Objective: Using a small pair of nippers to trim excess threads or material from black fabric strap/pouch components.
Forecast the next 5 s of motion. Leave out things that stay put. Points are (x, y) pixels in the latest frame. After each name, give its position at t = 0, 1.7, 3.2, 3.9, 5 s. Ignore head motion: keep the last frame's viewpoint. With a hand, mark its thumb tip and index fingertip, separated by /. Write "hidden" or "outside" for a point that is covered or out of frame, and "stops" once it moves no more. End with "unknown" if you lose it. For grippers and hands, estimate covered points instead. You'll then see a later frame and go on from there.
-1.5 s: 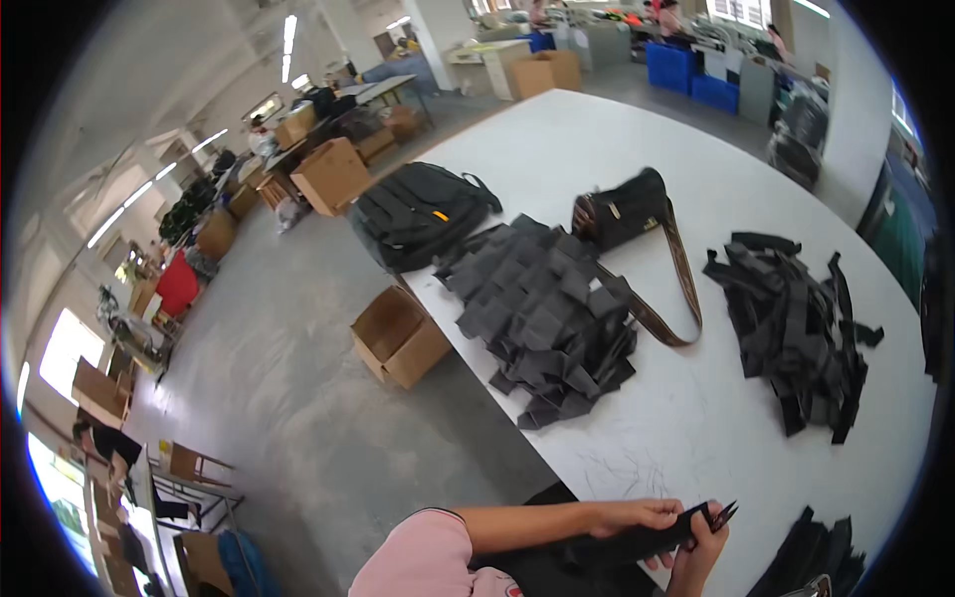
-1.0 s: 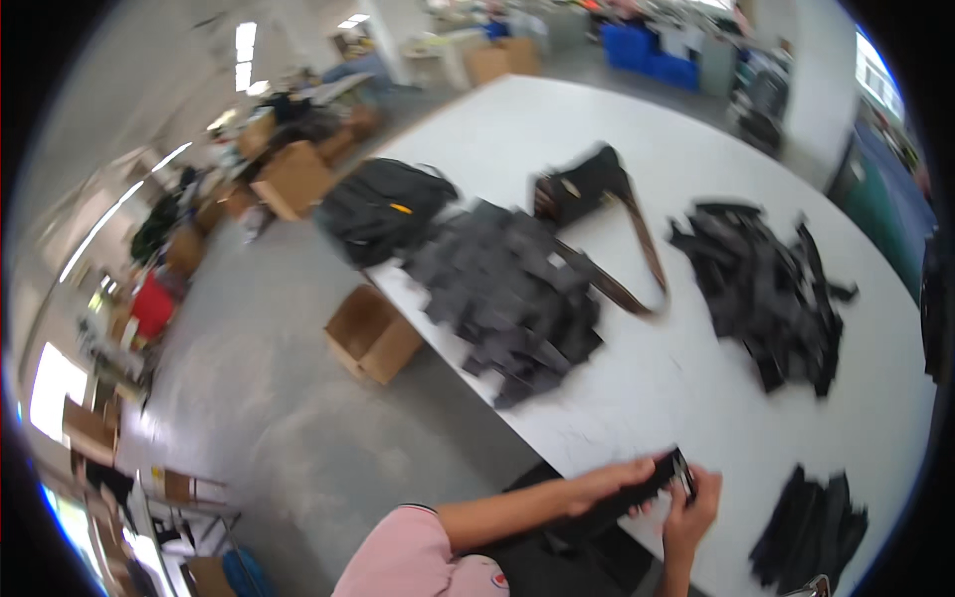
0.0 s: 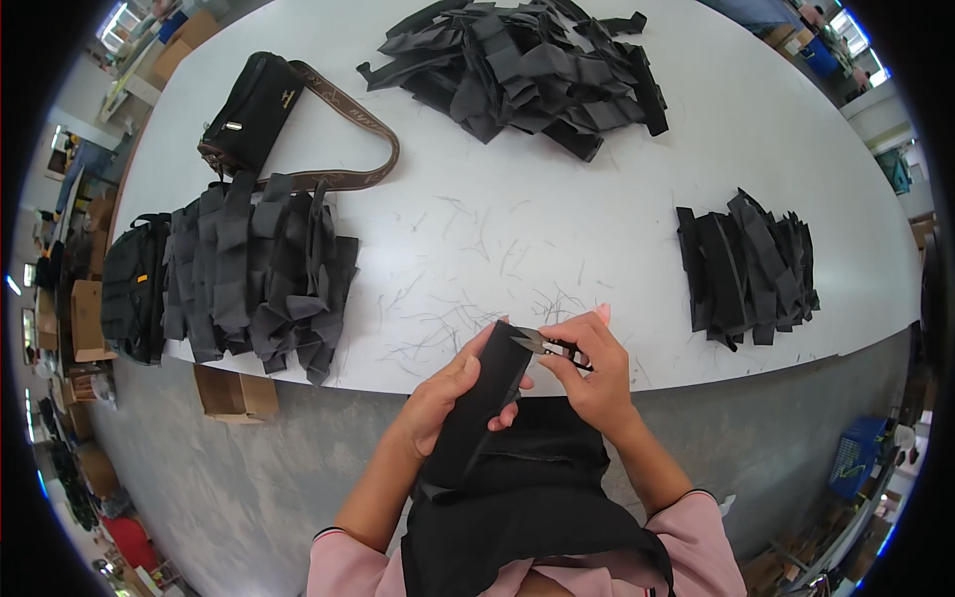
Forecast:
black fabric strap piece: (477, 404) (521, 354) (500, 371) (505, 379) (511, 370)
small thread nippers with orange loop: (549, 346) (570, 306) (537, 359) (533, 351) (536, 371)
left hand: (472, 353)/(505, 325) (519, 390)/(507, 331) (513, 366)/(508, 346) (505, 359)/(516, 359) (514, 375)/(503, 373)
right hand: (548, 352)/(548, 332) (536, 315)/(536, 319) (536, 364)/(540, 348) (546, 361)/(546, 342) (539, 382)/(543, 365)

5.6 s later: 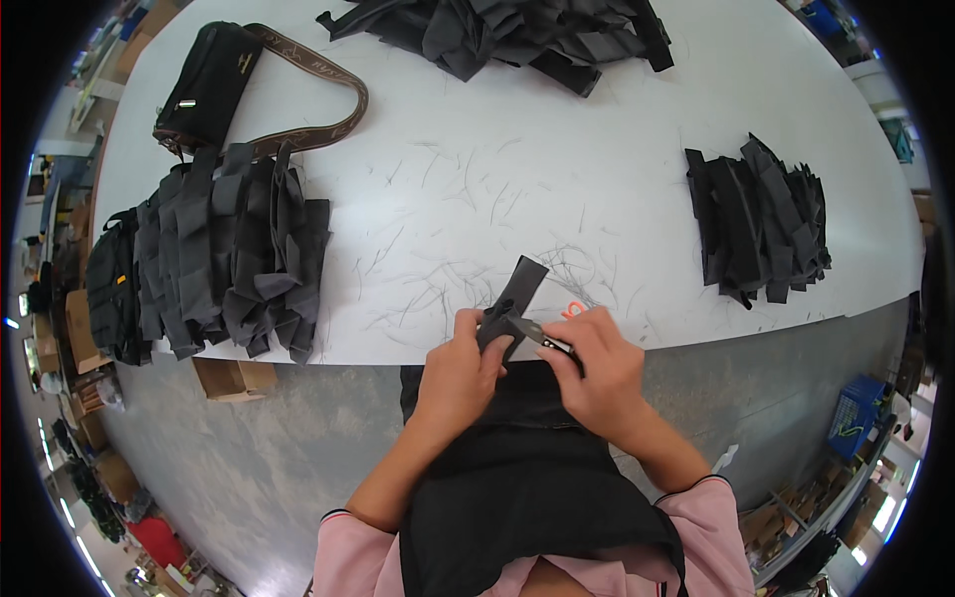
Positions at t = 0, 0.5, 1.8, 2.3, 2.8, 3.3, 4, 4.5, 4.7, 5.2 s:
black fabric strap piece: (503, 319) (504, 342) (495, 331) (490, 318) (498, 326) (490, 322) (482, 326) (483, 327) (486, 327) (492, 330)
small thread nippers with orange loop: (548, 340) (520, 374) (523, 348) (550, 348) (546, 359) (555, 367) (548, 326) (548, 319) stops
left hand: (501, 336)/(483, 317) (507, 333)/(504, 323) (505, 346)/(503, 327) (483, 323)/(500, 302) (483, 322)/(512, 306) (489, 335)/(504, 309) (484, 340)/(491, 312) (482, 337)/(489, 312) (485, 338)/(491, 313) (493, 341)/(498, 312)
right hand: (548, 348)/(552, 329) (526, 353)/(528, 340) (524, 355)/(520, 335) (544, 358)/(545, 333) (534, 372)/(541, 344) (543, 373)/(546, 346) (545, 336)/(553, 318) (548, 322)/(555, 304) (546, 325)/(558, 305) (556, 322)/(559, 307)

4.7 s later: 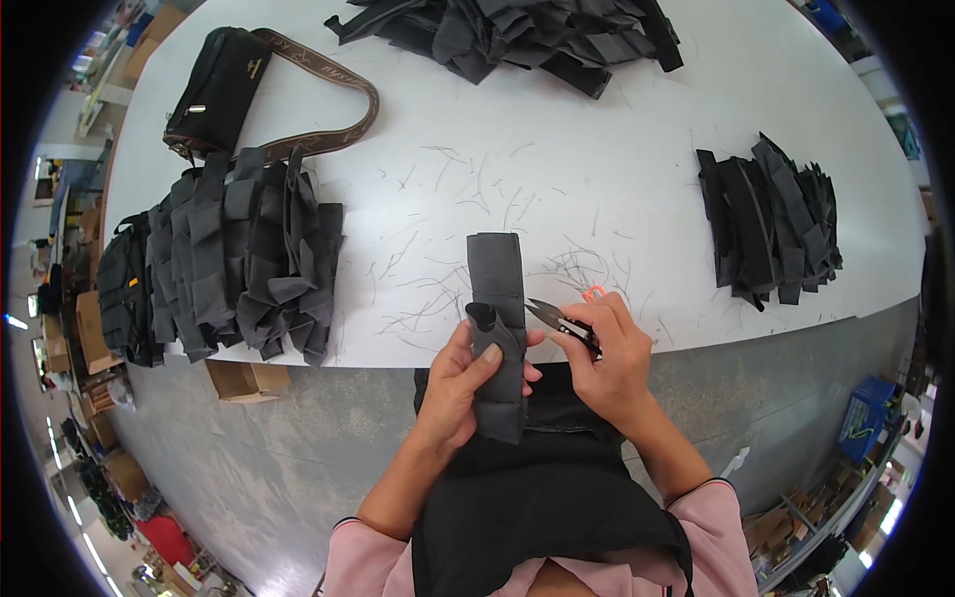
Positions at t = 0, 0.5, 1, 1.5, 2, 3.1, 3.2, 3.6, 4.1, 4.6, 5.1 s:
black fabric strap piece: (500, 331) (506, 334) (512, 334) (517, 340) (519, 338) (527, 336) (526, 336) (526, 340) (477, 290) (462, 279) (459, 282)
small thread nippers with orange loop: (566, 324) (565, 323) (574, 326) (572, 326) (558, 329) (546, 330) (544, 325) (546, 325) (566, 332) (540, 378) (536, 377)
left hand: (499, 342)/(505, 317) (507, 345)/(511, 316) (512, 348)/(515, 316) (518, 354)/(521, 317) (519, 360)/(503, 305) (525, 366)/(509, 313) (526, 363)/(511, 312) (525, 365)/(512, 314) (464, 286)/(489, 277) (449, 266)/(470, 263) (442, 265)/(463, 262)
right hand: (560, 329)/(571, 309) (569, 326)/(573, 311) (575, 332)/(582, 315) (568, 339)/(577, 317) (558, 330)/(556, 309) (564, 338)/(550, 312) (562, 338)/(549, 310) (569, 332)/(551, 312) (564, 347)/(565, 321) (545, 385)/(544, 366) (542, 381)/(539, 367)

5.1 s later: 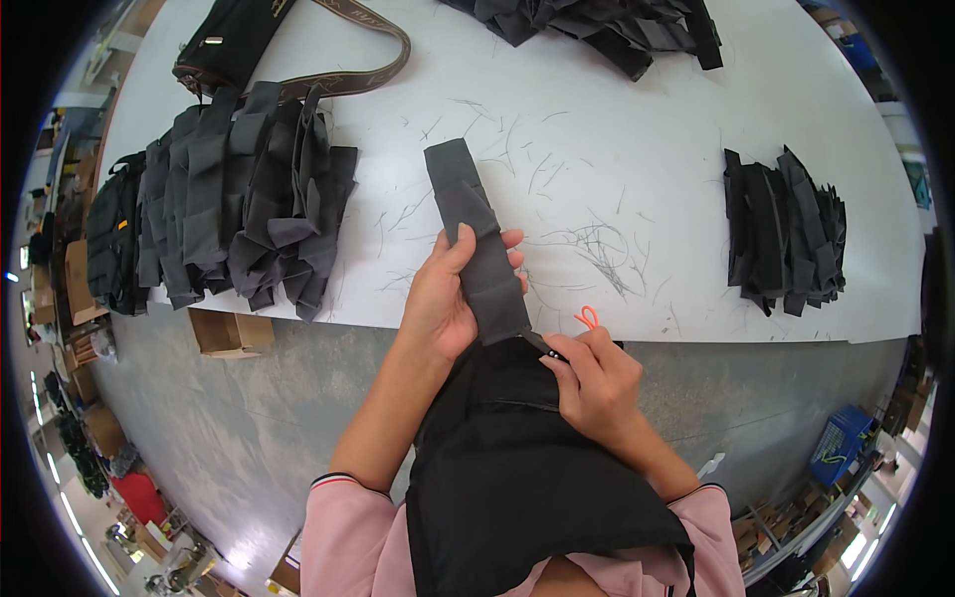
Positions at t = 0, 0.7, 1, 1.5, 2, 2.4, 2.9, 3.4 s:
black fabric strap piece: (477, 242) (492, 238) (502, 251) (503, 240) (493, 242) (492, 252) (495, 257) (485, 252)
small thread nippers with orange loop: (549, 351) (522, 353) (522, 354) (570, 361) (529, 400) (559, 334) (545, 331) (536, 348)
left hand: (463, 221)/(482, 222) (479, 222)/(502, 225) (491, 231)/(514, 234) (493, 229)/(517, 224) (491, 214)/(499, 210) (485, 220)/(499, 224) (494, 231)/(506, 228) (488, 230)/(482, 206)
right hand: (554, 356)/(555, 340) (532, 364)/(529, 341) (541, 366)/(527, 347) (554, 386)/(549, 347) (537, 386)/(522, 370) (561, 348)/(566, 320) (557, 347)/(555, 323) (526, 338)/(538, 329)

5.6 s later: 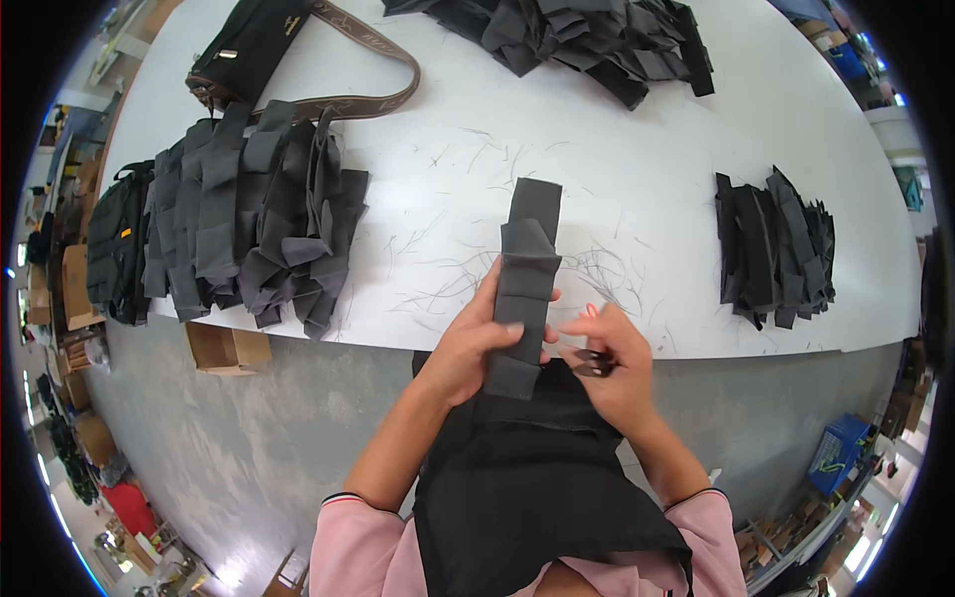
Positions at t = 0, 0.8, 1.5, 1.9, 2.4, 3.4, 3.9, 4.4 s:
black fabric strap piece: (524, 288) (548, 326) (519, 355) (518, 360) (524, 356) (538, 293) (538, 303) (540, 312)
small thread nippers with orange loop: (591, 361) (565, 261) (585, 340) (591, 344) (572, 334) (586, 337) (621, 316) (604, 326)
left hand: (515, 303)/(519, 253) (555, 374)/(535, 343) (534, 339)/(529, 304) (536, 350)/(529, 317) (547, 372)/(536, 321) (485, 276)/(474, 257) (532, 308)/(530, 310) (540, 307)/(537, 309)
right hand: (559, 347)/(562, 312) (544, 274)/(539, 285) (574, 347)/(584, 323) (576, 350)/(587, 326) (569, 345)/(578, 326) (561, 342)/(567, 329) (601, 320)/(616, 298) (592, 330)/(607, 308)

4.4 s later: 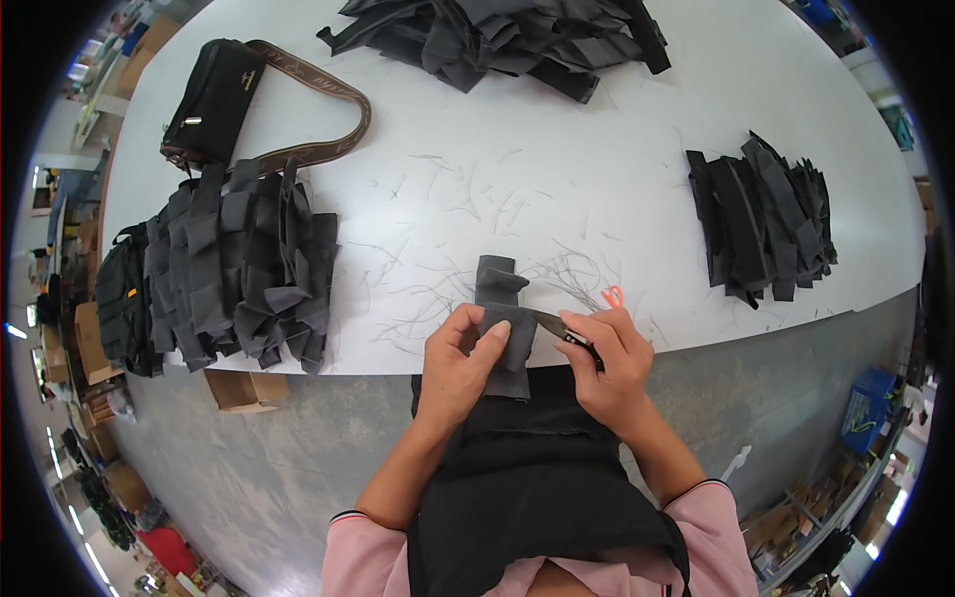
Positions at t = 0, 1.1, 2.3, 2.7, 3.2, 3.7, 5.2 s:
small thread nippers with orange loop: (569, 334) (558, 341) (542, 360) (552, 364) (547, 369) (548, 371) (547, 376)
left hand: (503, 323)/(502, 325) (507, 329)/(503, 336) (489, 300)/(500, 312) (488, 304)/(502, 309) (491, 304)/(503, 306) stops
right hand: (558, 339)/(567, 316) (532, 333)/(539, 322) (549, 373)/(550, 347) (540, 379)/(544, 349) (539, 377)/(540, 352) (543, 386)/(539, 359) (545, 382)/(551, 362)

